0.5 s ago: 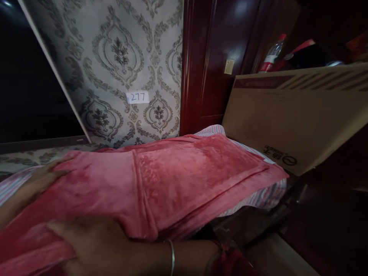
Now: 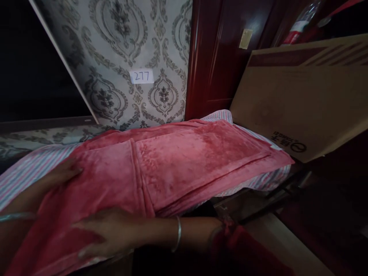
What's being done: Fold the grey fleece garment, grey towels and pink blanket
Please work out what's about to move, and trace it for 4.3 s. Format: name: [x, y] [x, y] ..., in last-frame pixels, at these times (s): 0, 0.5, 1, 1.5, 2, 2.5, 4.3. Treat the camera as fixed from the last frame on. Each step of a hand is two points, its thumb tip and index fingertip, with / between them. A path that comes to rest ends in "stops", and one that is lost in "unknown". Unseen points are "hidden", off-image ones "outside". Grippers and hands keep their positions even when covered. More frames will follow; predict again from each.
pink fleece blanket: [141, 180] [147, 171] [147, 171] [165, 157] [166, 158] [169, 157] [161, 164]
right hand: [73, 266]/[62, 239] [199, 152]/[197, 143] [209, 149]/[208, 142] [251, 138]/[248, 138] [250, 140]/[251, 141] [251, 141]/[254, 144] [221, 121]/[226, 123]

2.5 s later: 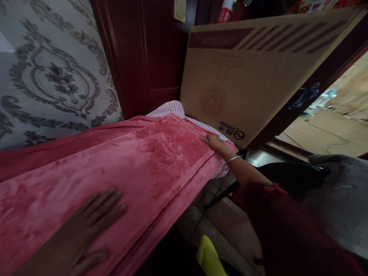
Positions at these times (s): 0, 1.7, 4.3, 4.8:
pink fleece blanket: [95, 192] [89, 201] hidden [64, 222]
left hand: [101, 246]/[117, 209] [65, 205]/[60, 186] [69, 189]/[69, 171] [117, 227]/[127, 201]
right hand: [203, 139]/[206, 140] [172, 119]/[177, 120] unknown

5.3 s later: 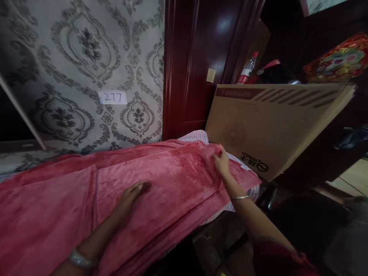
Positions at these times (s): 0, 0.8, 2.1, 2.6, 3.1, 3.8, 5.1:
pink fleece blanket: [118, 201] [108, 217] [104, 216] [102, 220] [102, 219] [107, 215] [107, 222]
left hand: [143, 185]/[150, 184] [142, 174]/[135, 166] unknown
right hand: [213, 156]/[213, 147] [175, 215]/[161, 204] [158, 241]/[140, 233] [154, 239]/[138, 228] [148, 241]/[136, 230] [201, 200]/[201, 185] [203, 202]/[200, 189]

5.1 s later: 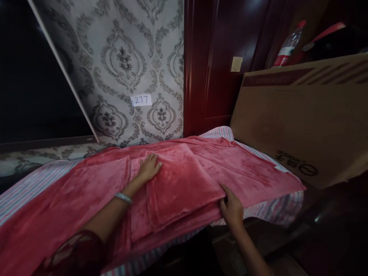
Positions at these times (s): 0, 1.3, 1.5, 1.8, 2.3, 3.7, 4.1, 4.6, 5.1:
left hand: [161, 163]/[158, 155] [164, 168]/[158, 159] [164, 168]/[157, 159] [165, 168]/[155, 159] [165, 167]/[155, 158] [173, 200]/[169, 179] [172, 204]/[170, 183] [175, 230]/[173, 201] [139, 214]/[134, 194]
right hand: [223, 198]/[220, 185] [176, 155]/[177, 150] [177, 155]/[178, 151] [177, 155]/[179, 151] [177, 154]/[178, 150] [182, 182]/[181, 171] [182, 184]/[181, 172] [181, 204]/[178, 188] [182, 203]/[179, 188]

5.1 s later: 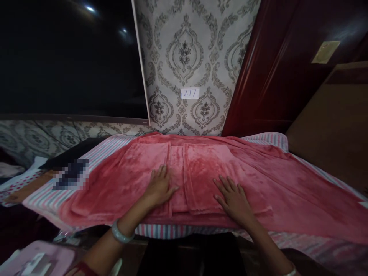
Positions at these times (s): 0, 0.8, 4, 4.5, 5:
pink fleece blanket: [173, 178] [173, 178] [170, 178] [197, 170] [210, 180]
left hand: [178, 189]/[174, 172] [165, 171]/[166, 174] [144, 171]/[144, 161] [154, 161]/[154, 158] [185, 168]/[183, 164]
right hand: [215, 194]/[213, 180] [216, 195]/[214, 181] [136, 153]/[140, 155] [201, 138]/[197, 137] [232, 158]/[228, 158]

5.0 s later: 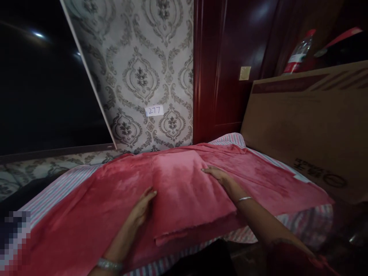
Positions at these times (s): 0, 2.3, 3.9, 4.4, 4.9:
pink fleece blanket: [187, 195] [161, 204] [134, 231] [134, 212] [156, 197]
left hand: [159, 191]/[157, 186] [106, 222]/[117, 214] [70, 268]/[68, 251] unknown
right hand: [202, 168]/[199, 168] [192, 216]/[192, 193] [194, 187]/[191, 189] [189, 181]/[183, 167] [202, 195]/[202, 196]

